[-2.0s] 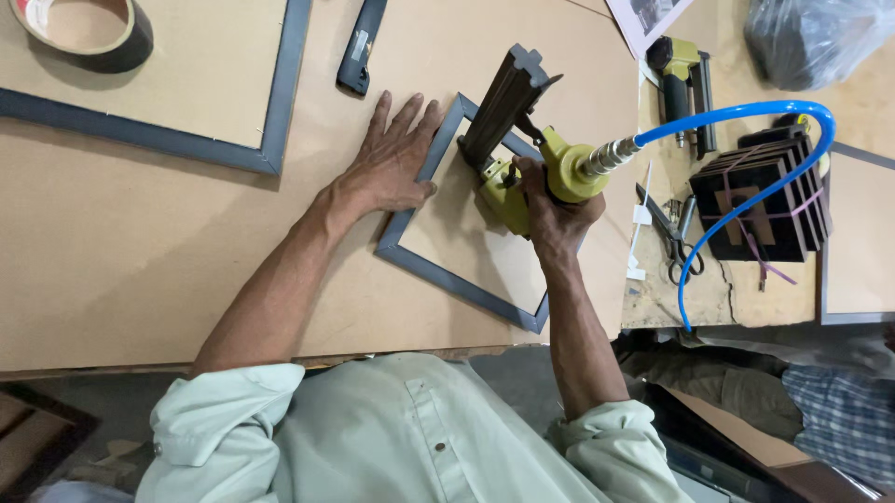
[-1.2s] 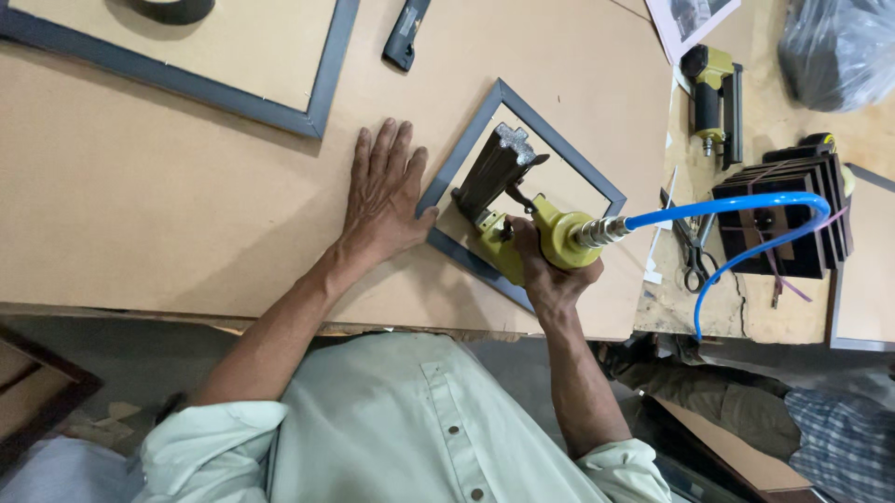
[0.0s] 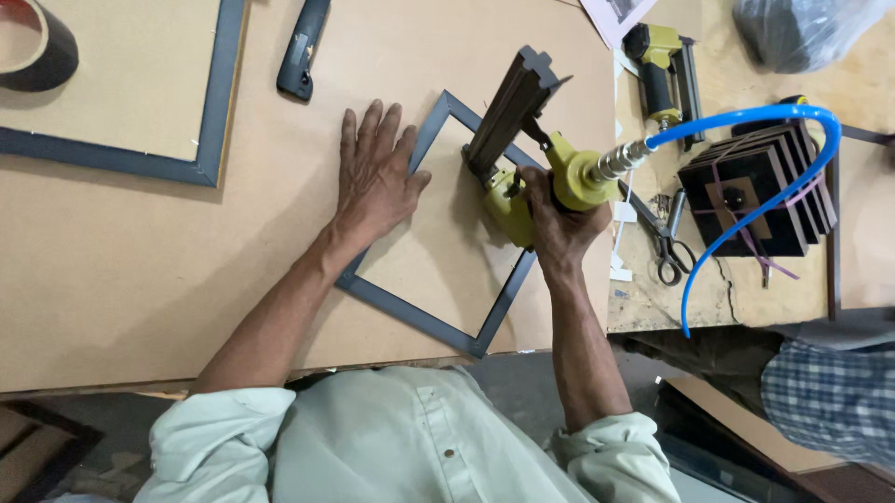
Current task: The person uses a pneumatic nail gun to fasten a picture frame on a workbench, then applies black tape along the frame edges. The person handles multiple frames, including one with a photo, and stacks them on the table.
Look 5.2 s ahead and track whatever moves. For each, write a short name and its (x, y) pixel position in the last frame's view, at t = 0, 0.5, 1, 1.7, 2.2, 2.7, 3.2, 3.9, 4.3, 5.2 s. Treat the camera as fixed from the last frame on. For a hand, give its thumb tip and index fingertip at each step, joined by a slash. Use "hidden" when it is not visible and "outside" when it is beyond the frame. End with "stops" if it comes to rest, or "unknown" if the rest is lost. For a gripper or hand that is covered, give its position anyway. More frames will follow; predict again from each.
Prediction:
yellow-green pneumatic nail gun with blue hose: (534, 165) (501, 146) (460, 238) (414, 322) (467, 337) (485, 207) (464, 196) (462, 321) (497, 324) (618, 270)
small dark picture frame with tan backing: (454, 226) (447, 232) (446, 241) (429, 259) (452, 261) (461, 244) (464, 240) (467, 251) (467, 255) (446, 261)
left hand: (428, 177)/(412, 127) (423, 179)/(410, 134) (370, 252)/(358, 206) (347, 306)/(327, 257) (341, 242)/(358, 216) (404, 242)/(373, 182) (401, 240)/(370, 182) (394, 313)/(357, 253) (390, 316)/(349, 251) (421, 335)/(429, 325)
right hand: (532, 173)/(547, 170) (500, 150)/(518, 141) (462, 244)/(475, 236) (420, 325)/(433, 311) (472, 333)/(486, 333) (486, 218)/(499, 206) (462, 203)/(478, 197) (462, 326)/(477, 304) (503, 322)/(511, 309) (657, 286)/(640, 270)

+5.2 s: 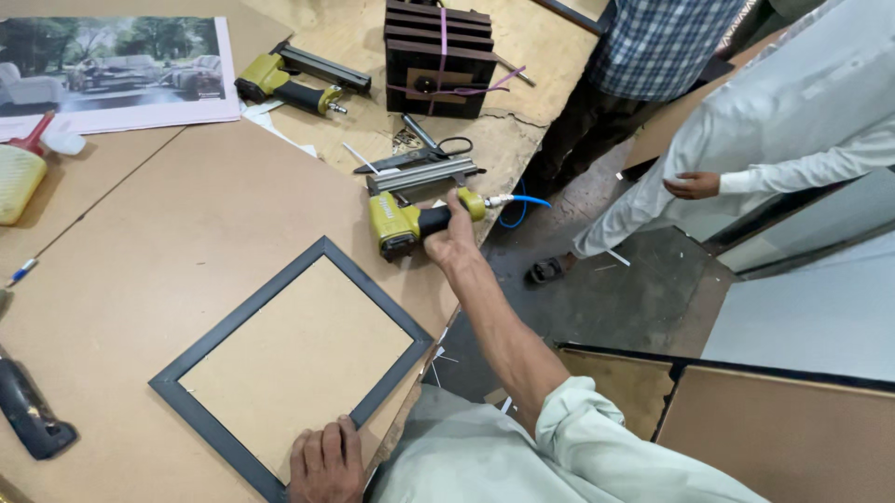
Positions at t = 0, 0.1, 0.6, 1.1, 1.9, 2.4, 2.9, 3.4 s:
yellow-green pneumatic nail gun with blue hose: (417, 210) (407, 206) (396, 216) stops
small dark picture frame with tan backing: (291, 370) (290, 369) (281, 364) (236, 269) (286, 281) (255, 393) (288, 373) (287, 377)
left hand: (345, 426)/(342, 414) (345, 440)/(342, 420) (254, 494)/(270, 456) (157, 357)/(139, 333) (155, 418)/(138, 402) outside outside outside
right hand: (449, 183)/(432, 189) (438, 191)/(424, 199) (433, 361)/(431, 369) (403, 224)/(419, 186) (342, 387)/(354, 328) outside (333, 490)/(283, 486) outside

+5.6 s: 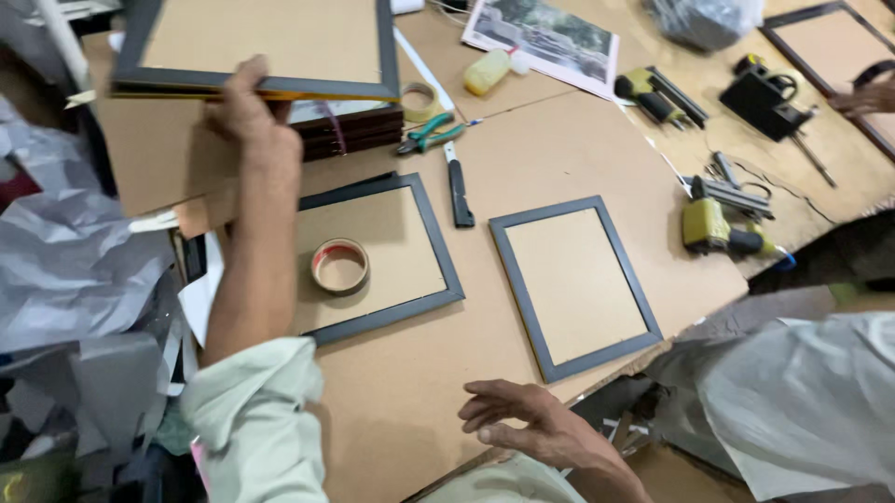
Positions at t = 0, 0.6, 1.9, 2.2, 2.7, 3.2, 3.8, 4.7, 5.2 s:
roll of black tape: (340, 267) (340, 267) (586, 318) (665, 335) (649, 332) (622, 341) (631, 363) (654, 375) (689, 381)
left hand: (253, 64)/(224, 69) (305, 124)/(328, 140) (613, 353)/(626, 345) (677, 373)/(693, 361) (672, 356)/(648, 323) (635, 354)/(621, 321) (636, 367)/(637, 336) (663, 396)/(659, 346) (703, 395)/(695, 362)
right hand: (482, 432)/(464, 388) (552, 444)/(540, 400) (659, 385)/(666, 320) (709, 364)/(718, 326) (682, 369)/(731, 330) (655, 371)/(666, 327) (667, 394)/(681, 344) (694, 408)/(740, 378) (695, 410)/(699, 392)

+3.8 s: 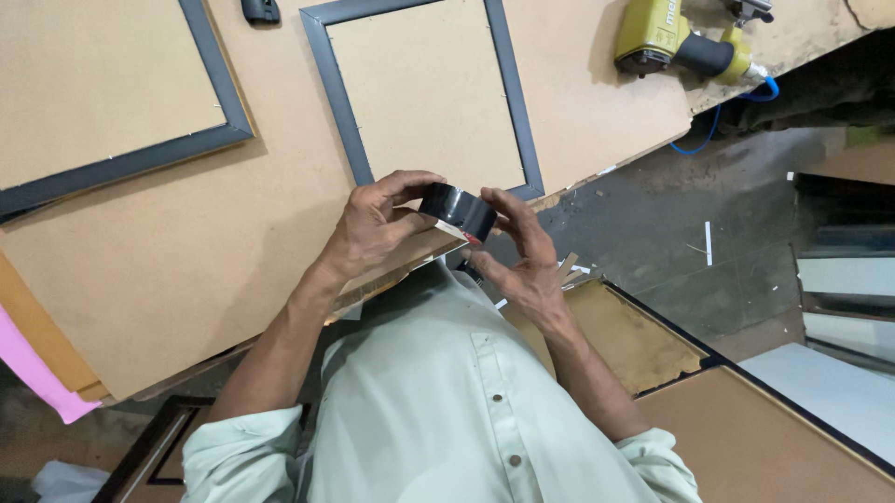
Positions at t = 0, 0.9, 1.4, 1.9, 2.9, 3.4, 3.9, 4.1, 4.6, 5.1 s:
roll of black tape: (457, 212) (483, 228) (530, 234) (540, 235) (528, 247) (526, 255) (564, 269) (611, 267) (593, 268) (574, 260)
left hand: (434, 219)/(443, 179) (460, 255)/(461, 193) (509, 255)/(518, 214) (516, 246)/(526, 214) (512, 256)/(532, 202) (525, 236)/(560, 204) (552, 241)/(546, 194) (497, 236)/(462, 169) (587, 279)/(560, 225) (566, 238)/(559, 237)
right hand: (467, 253)/(494, 191) (504, 268)/(550, 237) (516, 269)/(520, 249) (529, 270)/(532, 250) (517, 285)/(522, 269) (521, 296)/(532, 279) (561, 292)/(593, 285) (592, 288)/(618, 283) (587, 295)/(611, 284) (573, 288)/(607, 258)

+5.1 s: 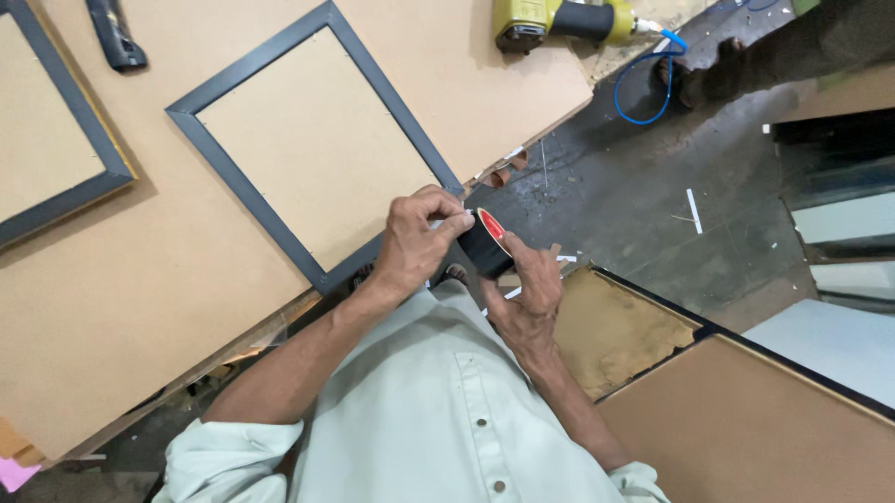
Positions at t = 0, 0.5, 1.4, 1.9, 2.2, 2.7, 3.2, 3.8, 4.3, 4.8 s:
roll of black tape: (487, 243) (487, 271) (495, 242) (492, 252) (467, 240) (467, 224) (465, 228) (477, 236) (487, 238) (487, 255)
black-handled utility knife: (115, 34) (115, 34) (115, 34) (115, 34) (115, 34) (115, 34) (115, 34) (115, 34) (115, 34) outside
left hand: (466, 221)/(461, 221) (324, 7)/(309, 16) (326, 1)/(318, 10) outside/(317, 13) (325, 6)/(303, 8) (365, 82)/(361, 16) (417, 146)/(401, 75) (480, 254)/(445, 233) (492, 223)/(479, 227) (492, 240)/(483, 251)
right hand: (485, 271)/(505, 234) (486, 295)/(502, 264) (496, 263)/(509, 232) (492, 272)/(505, 240) (471, 259)/(479, 205) (476, 250)/(462, 182) (478, 253)/(460, 183) (485, 253)/(492, 175) (154, 58)/outside (283, 31)/outside

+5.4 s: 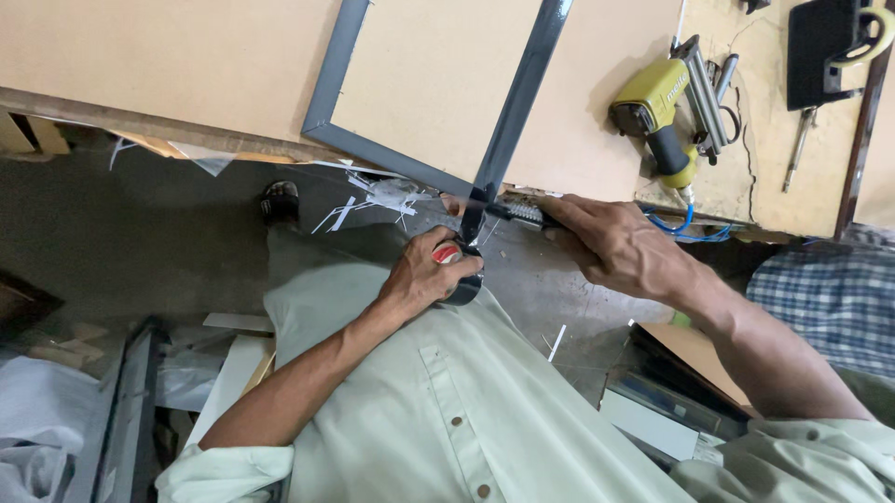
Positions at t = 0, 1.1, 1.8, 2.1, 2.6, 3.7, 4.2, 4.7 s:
roll of black tape: (457, 272) (459, 276) (464, 185) (418, 232) (385, 303) (380, 264) (373, 258) (371, 218)
black-handled utility knife: (520, 212) (636, 30) (636, 30) hidden hidden hidden hidden hidden
left hand: (477, 264)/(457, 267) (470, 265)/(458, 261) (484, 201)/(475, 168) (423, 185)/(418, 173) (405, 71)/(396, 70) unknown
right hand: (560, 240)/(540, 201) (543, 130)/(595, 52) (426, 236)/(488, 206) (390, 265)/(432, 241) (363, 320)/(393, 299) (371, 288)/(405, 271) (368, 280)/(391, 263) (372, 249)/(398, 181)

